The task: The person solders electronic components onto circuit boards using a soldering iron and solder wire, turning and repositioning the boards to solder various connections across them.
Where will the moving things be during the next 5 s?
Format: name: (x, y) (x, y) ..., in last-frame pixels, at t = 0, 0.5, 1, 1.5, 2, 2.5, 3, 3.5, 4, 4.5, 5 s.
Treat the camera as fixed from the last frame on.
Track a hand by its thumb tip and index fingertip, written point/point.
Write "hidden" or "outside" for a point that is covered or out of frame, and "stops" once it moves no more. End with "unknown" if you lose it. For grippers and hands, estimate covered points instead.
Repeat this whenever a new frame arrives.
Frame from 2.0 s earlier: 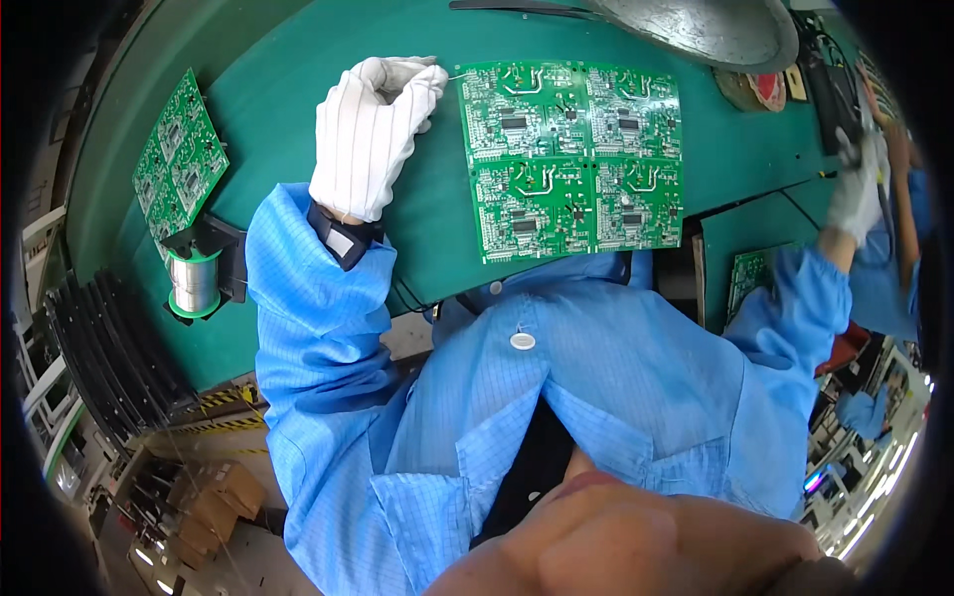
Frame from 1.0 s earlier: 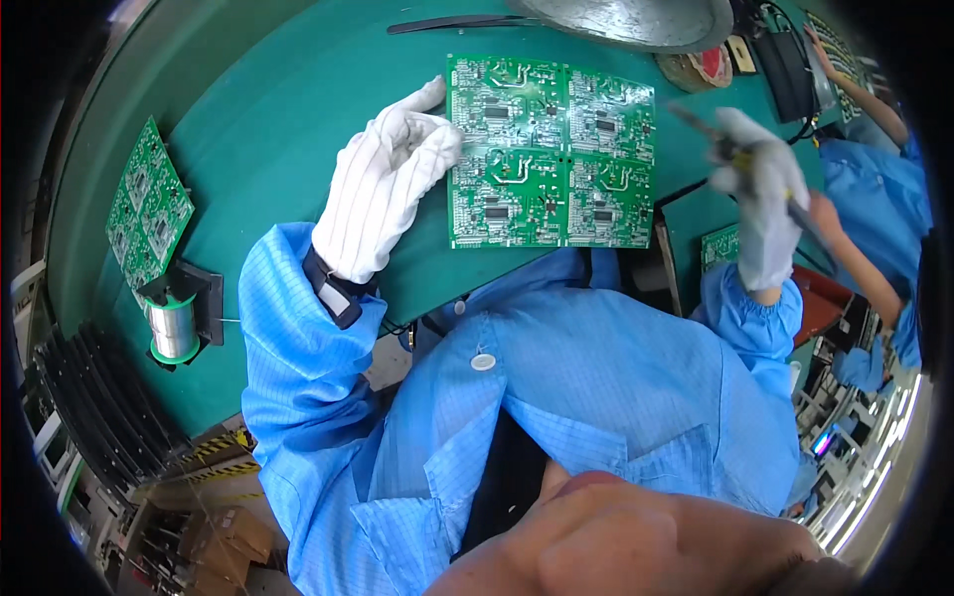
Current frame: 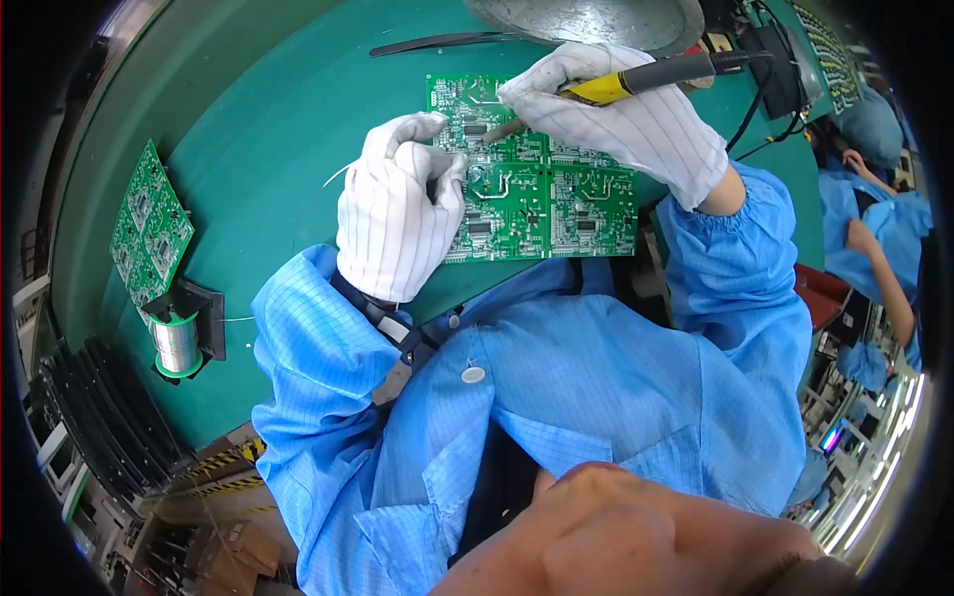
yellow and black soldering iron: (614, 86) (589, 74) (583, 63) (623, 73) (677, 139) (707, 165) (649, 143) (641, 156) (644, 145) (683, 136) (640, 109)
solder wire strand: (337, 174) (338, 183) (343, 182) (330, 174) (295, 218) (325, 193) (359, 167) (361, 164) (362, 166) (360, 173) (373, 191)
left hand: (452, 166)/(439, 164) (455, 170)/(446, 166) (458, 172)/(453, 164) (444, 170)/(431, 168) (415, 170)/(407, 161) (444, 170)/(428, 166) (484, 167)/(494, 152) (485, 165)/(493, 147) (483, 168)/(495, 151) (489, 169)/(490, 152) (502, 182)/(512, 161)
right hand: (516, 112)/(518, 100) (498, 103)/(506, 91) (506, 96)/(503, 86) (538, 90)/(526, 79) (612, 128)/(581, 113) (662, 144)/(642, 116) (570, 155)/(562, 122) (566, 154)/(562, 127) (567, 150)/(563, 126) (607, 132)/(597, 118) (575, 135)/(567, 127)

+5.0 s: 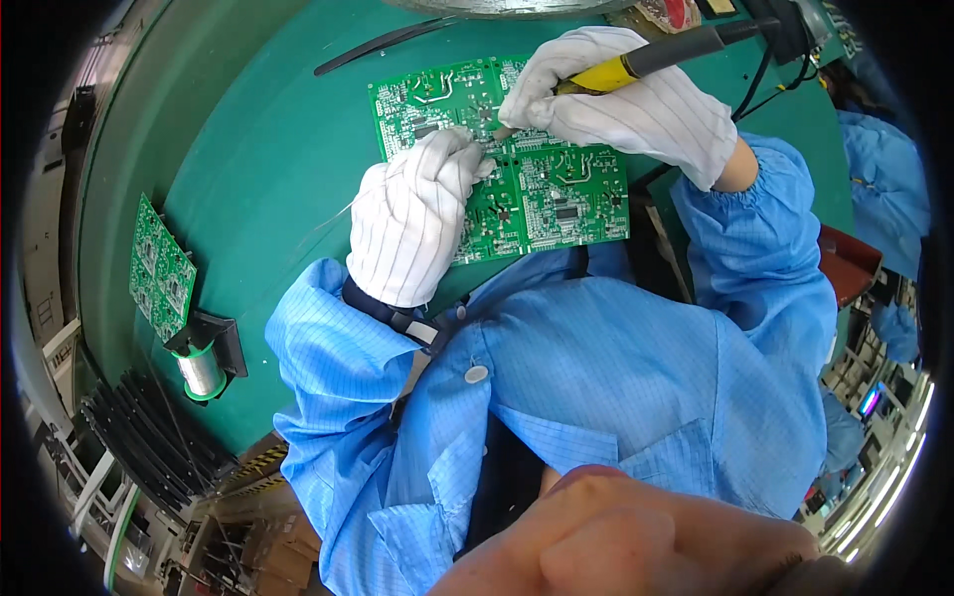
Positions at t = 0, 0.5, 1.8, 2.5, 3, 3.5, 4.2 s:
green four-section circuit board panel: (507, 153) (507, 153) (492, 162) (490, 165) (494, 164) (502, 158) (491, 164)
yellow and black soldering iron: (611, 73) (610, 63) (761, 100) (771, 148) (557, 93) (557, 52) (529, 58)
solder wire strand: (340, 212) (339, 211) hidden hidden (303, 184) stops
left hand: (475, 176)/(478, 153) (478, 177)/(483, 154) (397, 177)/(399, 156) (360, 166)/(349, 165) (416, 168)/(399, 174) (424, 161)/(404, 169) (412, 166)/(397, 174)
right hand: (537, 117)/(532, 106) (542, 107)/(536, 99) (743, 67)/(725, 51) (736, 94)/(706, 58) (461, 121)/(455, 103) (477, 93)/(473, 86) (454, 103)/(452, 98)

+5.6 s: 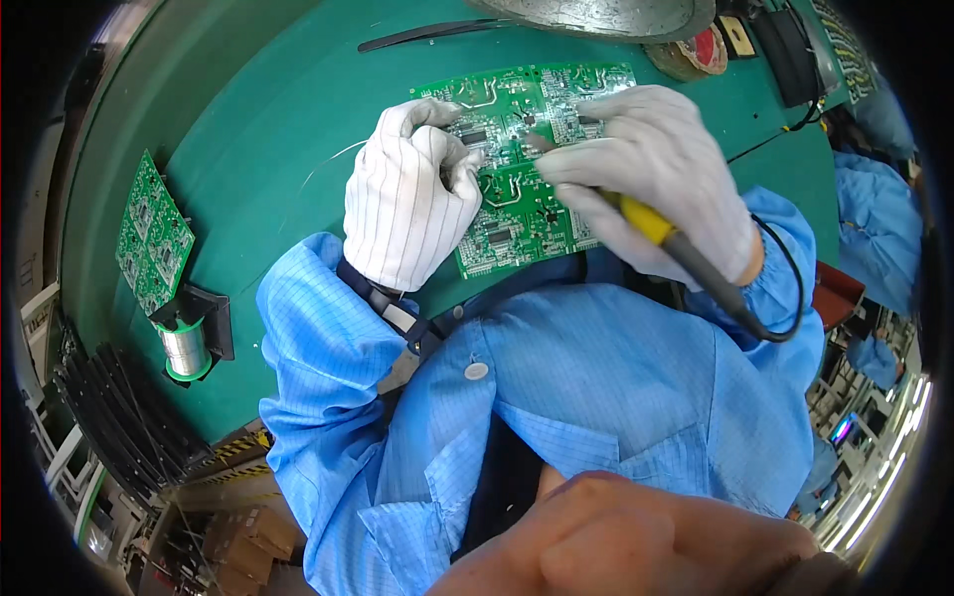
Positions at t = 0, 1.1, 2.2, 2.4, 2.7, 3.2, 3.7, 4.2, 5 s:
yellow and black soldering iron: (644, 219) (682, 149) (666, 149) (666, 151) (665, 148) (810, 185) (799, 182) (736, 159) (760, 186)
solder wire strand: (341, 150) (298, 203) (308, 192) (308, 192) (309, 189) (301, 197) (302, 203) (309, 200) (308, 195)
left hand: (462, 160)/(451, 161) (430, 143)/(418, 150) (421, 130)/(423, 130) (421, 129)/(423, 129) (421, 129)/(423, 126) (401, 131)/(414, 119) (387, 125)/(403, 113) (426, 133)/(419, 119) (443, 155)/(429, 159)
right hand: (594, 196)/(572, 176) (633, 130)/(591, 81) (599, 131)/(568, 123) (598, 140)/(566, 127) (596, 143)/(564, 132) (764, 137)/(748, 113) (784, 140)/(765, 102) (720, 131)/(672, 93) (755, 159)/(694, 111)

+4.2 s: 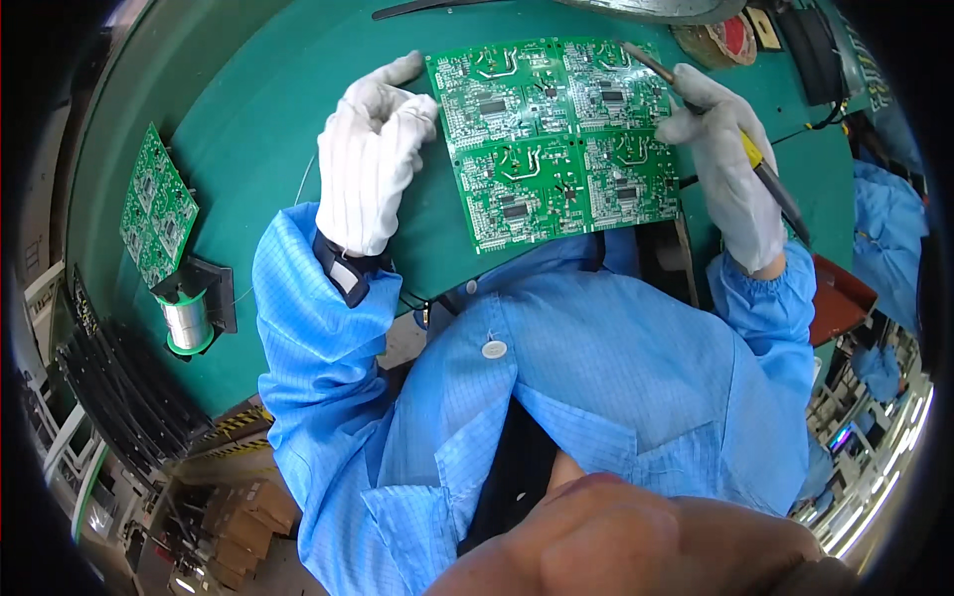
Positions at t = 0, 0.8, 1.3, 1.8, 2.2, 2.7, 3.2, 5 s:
green four-section circuit board panel: (566, 136) (559, 139) (564, 135) (556, 135) (558, 135) (558, 135) (551, 132) (495, 131)
yellow and black soldering iron: (744, 145) (768, 174) (750, 148) (705, 161) (685, 178) (768, 167) (796, 171) (686, 113)
solder wire strand: (307, 171) (307, 167) (313, 167) (316, 165) (315, 166) (314, 169) (319, 170) (344, 77)
left hand: (425, 106)/(421, 94) (443, 129)/(429, 133) (442, 119)/(429, 124) (446, 114)/(430, 121) (449, 116)/(433, 123) (444, 114)/(429, 123) (437, 102)/(426, 102) (498, 67)/(486, 64)
right hand: (727, 114)/(679, 75) (763, 145)/(702, 94) (736, 111)/(679, 71) (645, 142)/(614, 107) (622, 159)/(606, 125) (720, 124)/(691, 91) (776, 123)/(754, 83) (619, 88)/(601, 65)

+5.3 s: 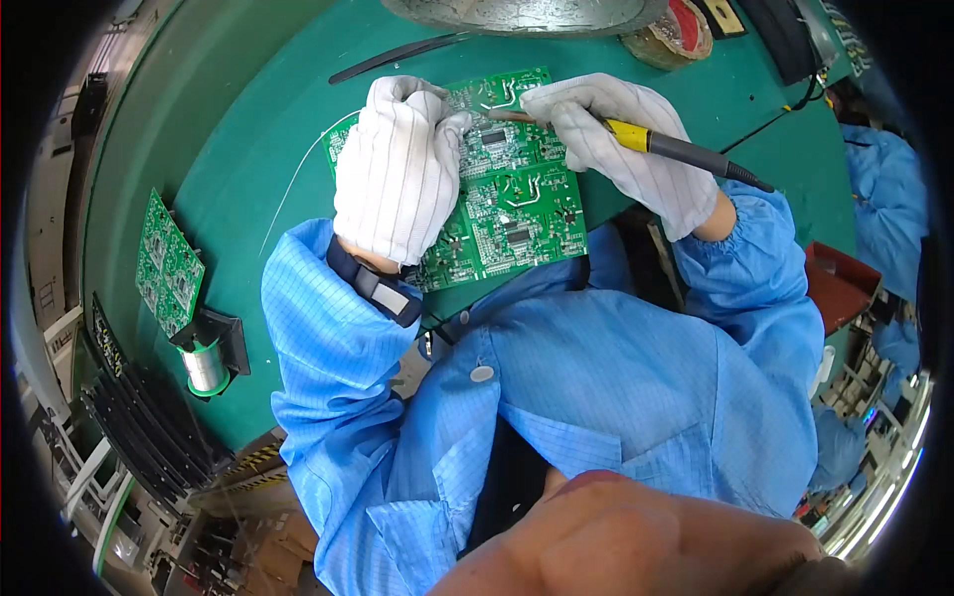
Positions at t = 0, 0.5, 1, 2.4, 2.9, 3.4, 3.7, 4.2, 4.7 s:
yellow and black soldering iron: (628, 136) (627, 137) (651, 123) (695, 160) (796, 127) (735, 172) (680, 159) (690, 157) (636, 209)
solder wire strand: (312, 149) (312, 149) (315, 150) (307, 190) (309, 192) stops
left hand: (455, 121)/(440, 118) (453, 123)/(442, 119) (454, 121)/(444, 121) (430, 176)/(419, 167) (434, 162)/(415, 161) (434, 156)/(417, 149) (439, 154)/(423, 150) stops
right hand: (550, 127)/(538, 108) (550, 127)/(539, 106) (585, 101)/(557, 89) (633, 143)/(595, 126) (778, 83)/(756, 56) (682, 140)/(647, 109) (618, 136)/(582, 116) (628, 135)/(596, 109) (569, 192)/(551, 170)

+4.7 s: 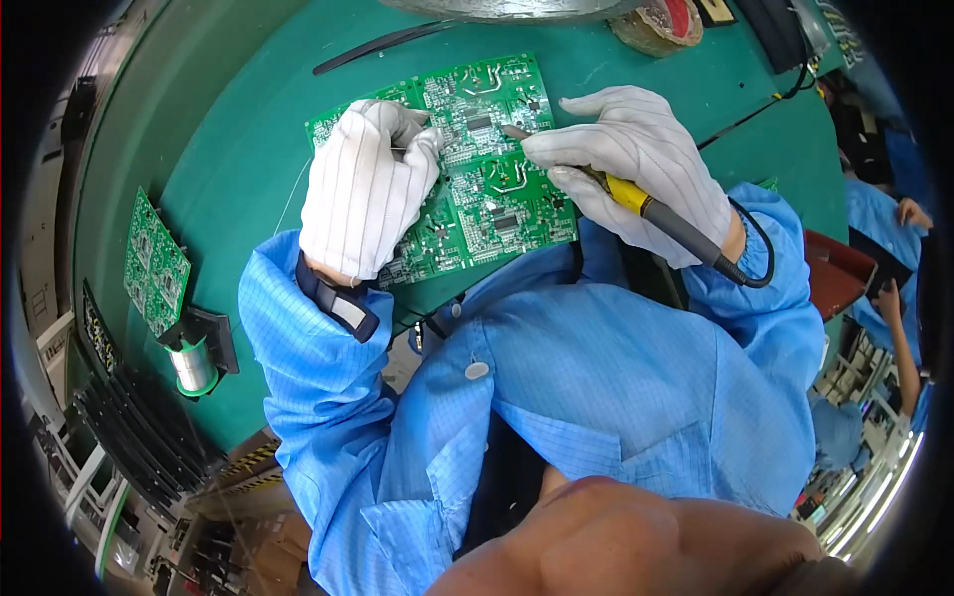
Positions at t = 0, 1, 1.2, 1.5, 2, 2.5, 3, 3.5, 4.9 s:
yellow and black soldering iron: (626, 192) (606, 213) (669, 203) (696, 162) (684, 167) (644, 214) (640, 220) (736, 169) (677, 155)
solder wire strand: (298, 180) (299, 181) (298, 182) (296, 185) (313, 203) (315, 200) stops
left hand: (427, 135)/(410, 134) (431, 137)/(415, 132) (429, 139)/(412, 132) (428, 137)/(414, 133) (498, 144)/(478, 142) (492, 138)/(473, 135) (501, 136)/(481, 128) (493, 140)/(476, 135) (502, 134)/(479, 131)
right hand: (556, 177)/(538, 154) (569, 190)/(537, 170) (606, 168)/(578, 145) (635, 138)/(613, 124) (622, 154)/(603, 130) (579, 186)/(568, 161) (593, 197)/(562, 164) (689, 122)/(684, 88) (607, 151)/(591, 135)

